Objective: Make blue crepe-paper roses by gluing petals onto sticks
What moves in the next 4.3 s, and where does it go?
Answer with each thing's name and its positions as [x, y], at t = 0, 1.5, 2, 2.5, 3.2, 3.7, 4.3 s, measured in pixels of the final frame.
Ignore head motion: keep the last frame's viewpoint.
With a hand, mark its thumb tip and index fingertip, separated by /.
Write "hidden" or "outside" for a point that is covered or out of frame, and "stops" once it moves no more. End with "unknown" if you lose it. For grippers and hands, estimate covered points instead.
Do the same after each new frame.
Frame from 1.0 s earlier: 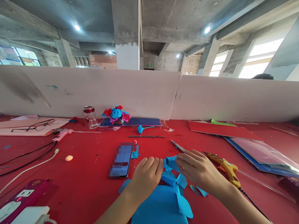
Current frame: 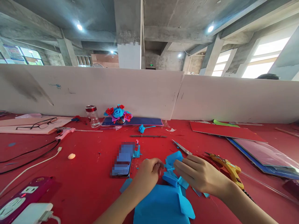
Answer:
blue crepe-paper rose on a stick: [174, 159] [162, 149] [151, 140] [160, 145] [152, 141] [154, 139] [155, 140]
left hand: [160, 162]/[165, 171] [155, 154]/[159, 161] [155, 151]/[158, 159] [166, 161]/[169, 162] [157, 150]/[158, 151] [161, 155]/[162, 157] [161, 152]/[162, 157]

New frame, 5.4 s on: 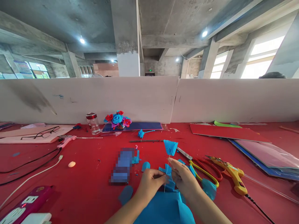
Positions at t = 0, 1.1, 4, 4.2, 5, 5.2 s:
blue crepe-paper rose on a stick: [170, 149] [187, 131] [157, 140] [155, 137] [157, 140] [153, 140]
left hand: [170, 176]/[173, 183] [151, 157]/[151, 163] [157, 156]/[160, 161] [159, 152]/[162, 156] [160, 158]/[163, 159] [159, 159]/[161, 158]
right hand: [170, 158]/[175, 166] [185, 150]/[183, 148] unknown

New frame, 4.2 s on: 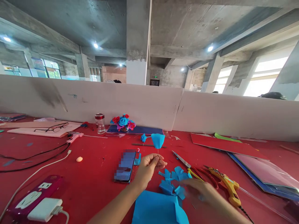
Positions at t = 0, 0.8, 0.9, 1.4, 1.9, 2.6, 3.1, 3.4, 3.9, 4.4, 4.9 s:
blue crepe-paper rose on a stick: [158, 142] [159, 145] [155, 144] [155, 148] [165, 164] [158, 153] [165, 176] [176, 170] [170, 178] [172, 174] [164, 177]
left hand: [162, 156]/[163, 160] [161, 162]/[164, 163] [160, 162]/[161, 162] [162, 165]/[162, 165] [163, 170]/[162, 180] [161, 163]/[165, 167] unknown

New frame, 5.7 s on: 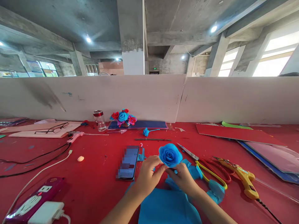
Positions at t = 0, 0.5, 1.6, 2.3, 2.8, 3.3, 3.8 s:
blue crepe-paper rose on a stick: [170, 156] [163, 144] [152, 142] [153, 139] [151, 142] [160, 139] [172, 145]
left hand: [166, 164]/[169, 170] [166, 161]/[166, 163] [157, 153]/[158, 152] [154, 150]/[155, 149] [155, 151]/[155, 152] [164, 160]/[165, 162] [168, 166]/[169, 170]
right hand: [165, 169]/[166, 176] [160, 171]/[163, 174] [162, 168]/[165, 177] [163, 166]/[165, 175] [161, 169]/[165, 178] [164, 164]/[166, 173] [167, 159]/[165, 166]

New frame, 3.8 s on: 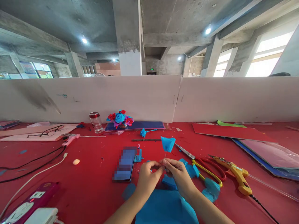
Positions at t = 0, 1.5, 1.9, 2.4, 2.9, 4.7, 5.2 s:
blue crepe-paper rose on a stick: [168, 145] [155, 155] stops
large blue crepe-paper sheet: [164, 208] [159, 209] [155, 195] [167, 183] [171, 186] [175, 221] [184, 217]
left hand: [164, 166]/[166, 170] [162, 195]/[167, 185] [161, 161]/[163, 164] [163, 166]/[163, 160] [165, 165]/[165, 162] [140, 214]/[144, 205] [170, 208]/[171, 174]
right hand: [163, 159]/[161, 166] [161, 150]/[161, 148] [183, 188]/[169, 175] [174, 159]/[171, 159] [174, 163]/[174, 163] [195, 213]/[181, 195] [210, 197]/[197, 189]

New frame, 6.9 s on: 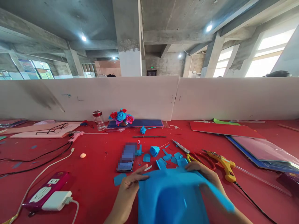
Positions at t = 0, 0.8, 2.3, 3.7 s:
large blue crepe-paper sheet: [173, 195] [177, 188] [174, 188] [168, 178]
left hand: [144, 176]/[148, 176] [150, 170]/[149, 172] [147, 167]/[148, 171] [151, 167]/[155, 166]
right hand: [190, 172]/[187, 172] [188, 165]/[189, 169] [186, 162]/[190, 168] [183, 164]/[182, 171]

